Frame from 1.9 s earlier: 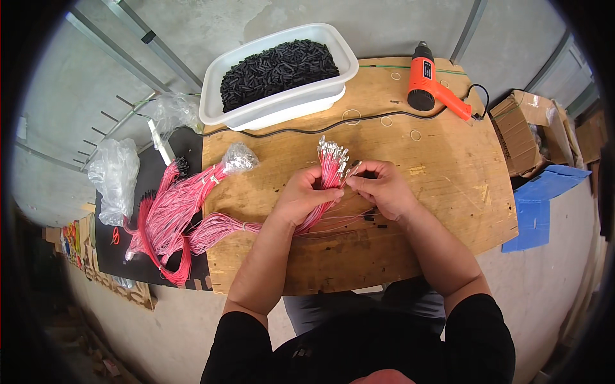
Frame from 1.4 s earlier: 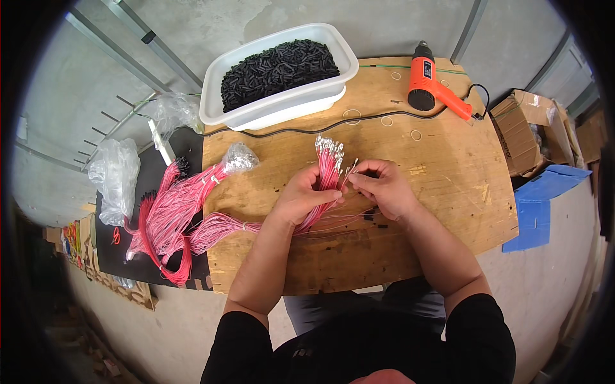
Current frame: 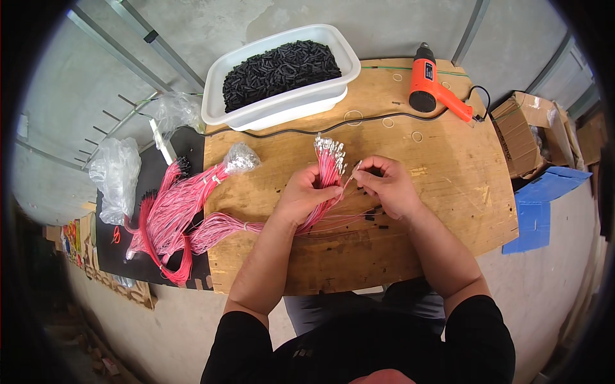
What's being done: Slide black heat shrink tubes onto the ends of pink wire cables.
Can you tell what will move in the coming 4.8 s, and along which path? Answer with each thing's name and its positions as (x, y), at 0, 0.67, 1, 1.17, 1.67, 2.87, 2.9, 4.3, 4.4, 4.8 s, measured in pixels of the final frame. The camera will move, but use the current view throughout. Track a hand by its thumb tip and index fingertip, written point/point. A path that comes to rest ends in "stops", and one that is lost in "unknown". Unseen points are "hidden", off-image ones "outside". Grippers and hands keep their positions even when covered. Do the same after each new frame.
handful of black heat shrink tubes: (375, 172) (379, 171) (380, 170) (379, 170) (376, 174) (375, 176) (375, 176) (383, 178) (387, 175) (390, 170)
right hand: (357, 174)/(356, 171) (360, 171)/(356, 166) (361, 169)/(357, 168) (361, 170)/(357, 168) (358, 176)/(354, 174) (356, 178)/(352, 177) (356, 178)/(351, 178) (373, 160)/(362, 163) (379, 157)/(366, 160) (384, 152)/(378, 148)

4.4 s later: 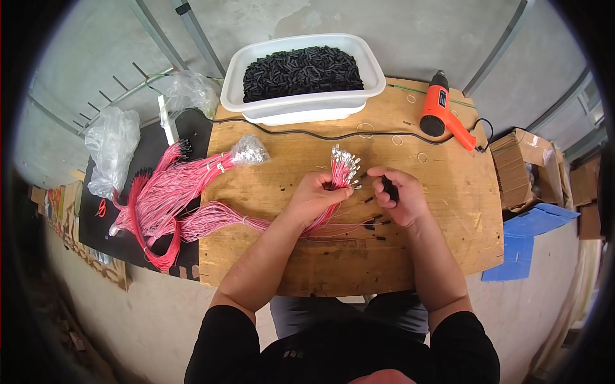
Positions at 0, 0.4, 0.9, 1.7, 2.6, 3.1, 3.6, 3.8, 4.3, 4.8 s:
handful of black heat shrink tubes: (390, 189) (394, 185) (392, 190) (387, 195) (384, 184) (384, 185) (385, 184) (384, 188) (381, 198) (380, 199)
right hand: (385, 171)/(373, 172) (391, 167)/(386, 162) (384, 171)/(381, 164) (374, 179)/(370, 173) (368, 184)/(367, 178) (368, 183)/(366, 180) (369, 182)/(368, 179) (374, 178)/(371, 177) (374, 178)/(367, 183) (372, 179)/(368, 182)

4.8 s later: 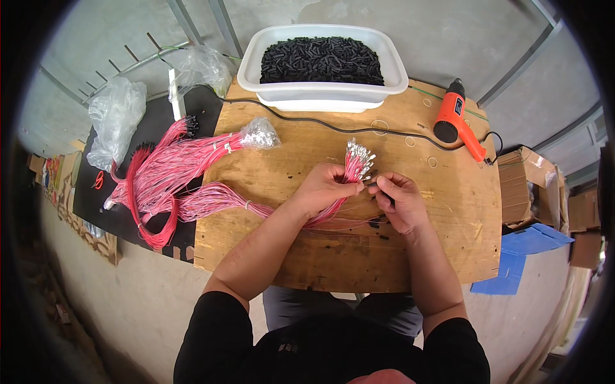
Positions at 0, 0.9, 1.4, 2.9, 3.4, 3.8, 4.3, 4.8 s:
handful of black heat shrink tubes: (388, 198) (394, 186) (391, 188) (393, 194) (400, 189) (395, 192) (393, 196) (392, 190)
right hand: (383, 177)/(378, 179) (376, 183)/(374, 181) (375, 184)/(372, 183) (390, 174)/(379, 170) (400, 168)/(389, 163) (397, 169)/(388, 170) (382, 180)/(377, 171) (377, 182)/(371, 173)

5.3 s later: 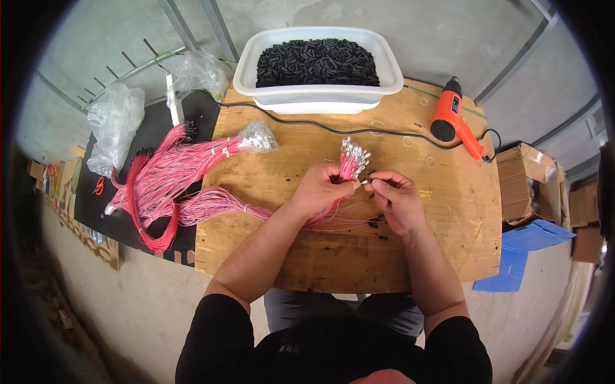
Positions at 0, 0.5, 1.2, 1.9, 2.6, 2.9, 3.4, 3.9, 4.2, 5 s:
handful of black heat shrink tubes: (389, 183) (391, 185) (390, 195) (389, 201) (386, 195) (385, 193) stops
left hand: (357, 184)/(354, 188) (358, 185)/(354, 190) (358, 186)/(355, 188) (359, 189)/(359, 188) (356, 193)/(360, 185) (358, 195)/(357, 186) (358, 196)/(359, 184) (360, 200)/(360, 184) (360, 200)/(359, 185) (358, 194)/(361, 186)
right hand: (376, 181)/(373, 176) (374, 184)/(372, 177) (382, 177)/(376, 175) (379, 178)/(373, 180) (385, 176)/(383, 173) (382, 179)/(380, 175) (364, 190)/(364, 188) (361, 190)/(361, 190) (362, 189)/(364, 189) (363, 194)/(362, 189)

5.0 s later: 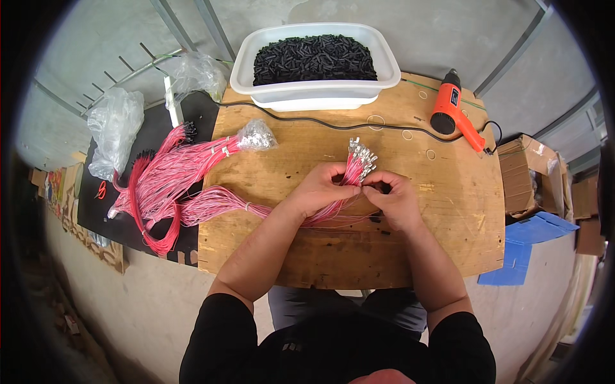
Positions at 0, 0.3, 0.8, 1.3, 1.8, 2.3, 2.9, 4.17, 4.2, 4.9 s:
handful of black heat shrink tubes: (381, 187) (383, 189) (386, 189) (385, 185) (392, 185) (395, 185) (395, 178) (392, 181) stops
left hand: (358, 189)/(362, 182) (351, 181)/(352, 173) (350, 181)/(349, 171) (359, 193)/(361, 182) (356, 187)/(359, 182) stops
right hand: (364, 189)/(363, 184) (367, 191)/(367, 190) (372, 193)/(371, 187) (364, 184)/(366, 179) (370, 182)/(370, 180) (372, 184)/(373, 181) (380, 179)/(377, 176) (374, 183)/(373, 175) stops

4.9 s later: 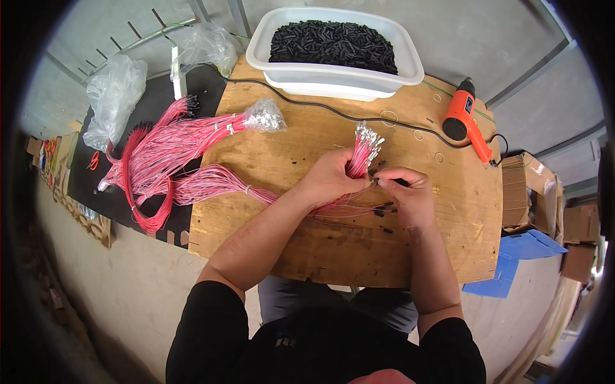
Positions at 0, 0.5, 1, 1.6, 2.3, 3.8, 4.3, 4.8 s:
handful of black heat shrink tubes: (402, 182) (399, 188) (396, 194) (400, 188) (404, 184) (407, 182) (392, 185) (395, 183)
right hand: (382, 181)/(380, 175) (391, 173)/(386, 171) (389, 173)/(381, 175) (396, 168)/(387, 171) (387, 185)/(388, 183) (387, 177)/(386, 176) (373, 191)/(372, 185) (378, 185)/(378, 180)

